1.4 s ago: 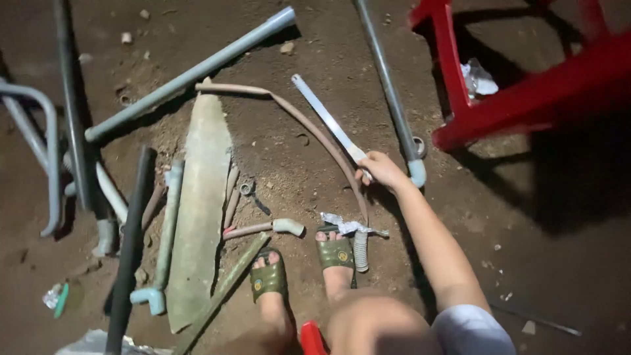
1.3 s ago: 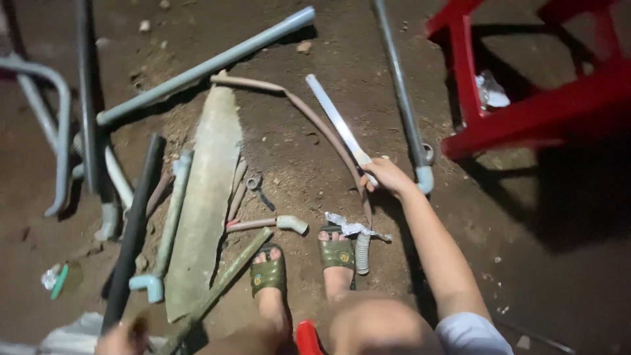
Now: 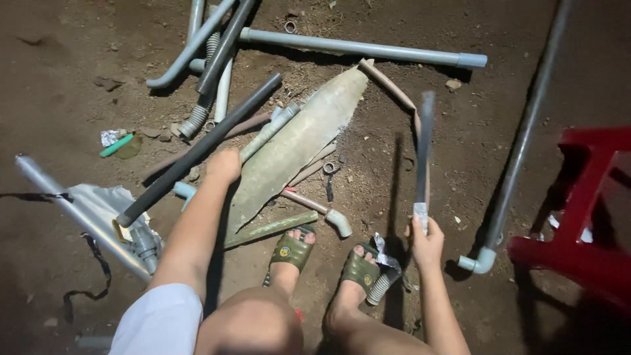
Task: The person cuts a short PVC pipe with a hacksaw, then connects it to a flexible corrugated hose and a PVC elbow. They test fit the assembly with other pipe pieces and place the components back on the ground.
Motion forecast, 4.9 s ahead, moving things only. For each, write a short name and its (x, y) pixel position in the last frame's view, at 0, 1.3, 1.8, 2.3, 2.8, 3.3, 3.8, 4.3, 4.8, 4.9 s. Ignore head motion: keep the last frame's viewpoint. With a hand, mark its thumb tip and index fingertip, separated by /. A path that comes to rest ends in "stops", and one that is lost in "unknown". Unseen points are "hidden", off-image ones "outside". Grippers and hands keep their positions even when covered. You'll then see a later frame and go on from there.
hacksaw blade: (423, 163) (344, 112) (335, 104) (334, 104) (317, 88) (321, 95) (342, 133) (317, 95) (330, 120) (326, 113)
short dirty grey-green PVC pipe: (246, 153) (277, 147) (280, 141) (284, 141) (279, 145) (280, 143) (279, 142) (279, 141) (273, 148) (276, 150)
left hand: (239, 158)/(234, 157) (272, 154)/(264, 143) (269, 163)/(261, 149) (307, 140)/(299, 121) (309, 135)/(293, 118) (309, 134)/(294, 118) (309, 135)/(295, 117) (306, 133)/(289, 121) (307, 138)/(298, 126) (309, 139)/(305, 117)
right hand: (418, 216)/(413, 220) (371, 154)/(378, 157) (353, 150)/(355, 151) (352, 149)/(354, 153) (341, 139)/(341, 138) (341, 142)/(341, 142) (362, 179)/(363, 180) (347, 144)/(349, 147) (357, 158)/(360, 161) (350, 156)/(353, 159)

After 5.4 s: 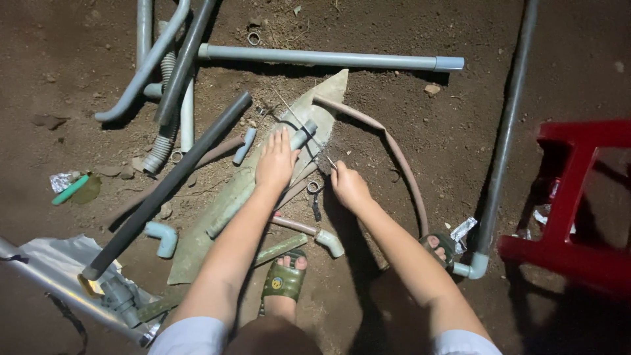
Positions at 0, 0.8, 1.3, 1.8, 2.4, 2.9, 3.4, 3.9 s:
hacksaw blade: (306, 130) (307, 128) (336, 154) (326, 146) (316, 138) (289, 106) (323, 143) (332, 154)
right hand: (333, 172)/(336, 175) (340, 162)/(345, 165) (373, 198)/(377, 198) (357, 187)/(359, 187) (349, 183)/(350, 180) (322, 152)/(325, 154) (357, 184)/(360, 186) (370, 201)/(371, 200)

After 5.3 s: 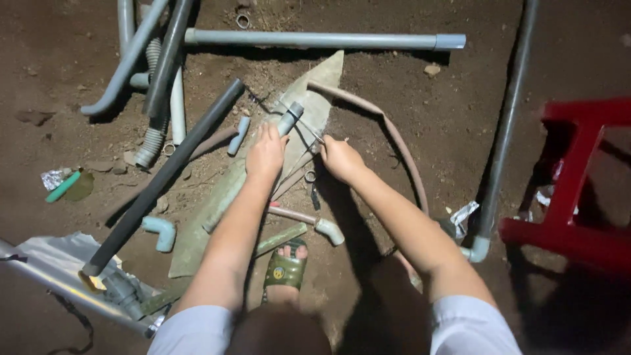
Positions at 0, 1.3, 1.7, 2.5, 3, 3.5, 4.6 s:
hacksaw blade: (289, 110) (323, 150) (343, 160) (335, 151) (291, 101) (311, 125) (309, 126)
left hand: (288, 137)/(270, 124) (276, 140)/(258, 130) (294, 144)/(280, 126) stops
right hand: (323, 148)/(327, 151) (366, 189)/(369, 187) (387, 207)/(390, 207) (373, 199)/(373, 199) (328, 155)/(329, 154) (347, 164)/(349, 163) (348, 174)/(350, 171)

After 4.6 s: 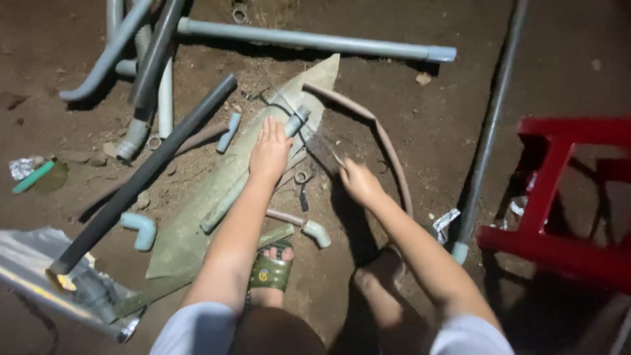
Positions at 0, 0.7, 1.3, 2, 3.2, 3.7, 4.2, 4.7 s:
hacksaw blade: (306, 123) (332, 145) (322, 142) (303, 122) (289, 101) (323, 140) (330, 147) (335, 146)
right hand: (343, 172)/(344, 170) (373, 184)/(376, 187) (355, 186)/(357, 183) (338, 169)/(339, 169) (323, 148)/(326, 152) (359, 184)/(363, 188) (365, 193)/(366, 192) (373, 187)/(374, 188)

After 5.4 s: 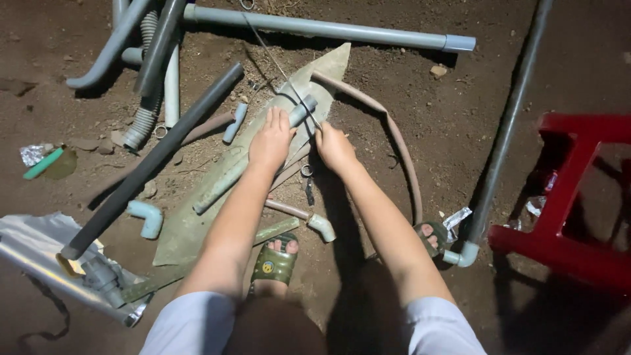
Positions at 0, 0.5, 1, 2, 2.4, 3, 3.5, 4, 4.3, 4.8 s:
hacksaw blade: (284, 76) (308, 105) (326, 138) (308, 110) (336, 148) (334, 146) (305, 109) (310, 114) (333, 142) (313, 121)
right hand: (318, 132)/(319, 136) (334, 154)/(336, 158) (356, 191)/(356, 194) (330, 163)/(330, 168) (366, 198)/(370, 203) (366, 198)/(368, 201) (333, 156)/(333, 162) (337, 151)/(339, 157) (371, 191)/(373, 195) (338, 161)/(339, 166)

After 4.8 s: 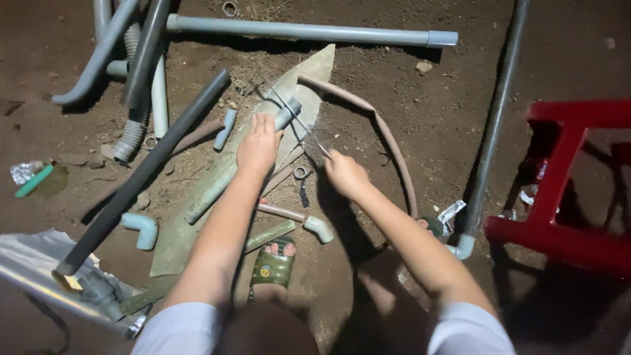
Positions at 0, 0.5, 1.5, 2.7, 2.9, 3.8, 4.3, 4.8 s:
hacksaw blade: (299, 121) (290, 112) (324, 143) (278, 91) (320, 144) (309, 130) (327, 151) (305, 127)
right hand: (326, 160)/(328, 165) (326, 150)/(330, 155) (365, 192)/(366, 188) (315, 146)/(319, 152) (353, 195)/(358, 202) (346, 173)/(348, 178) (366, 197)/(369, 201) (339, 172)/(341, 176)

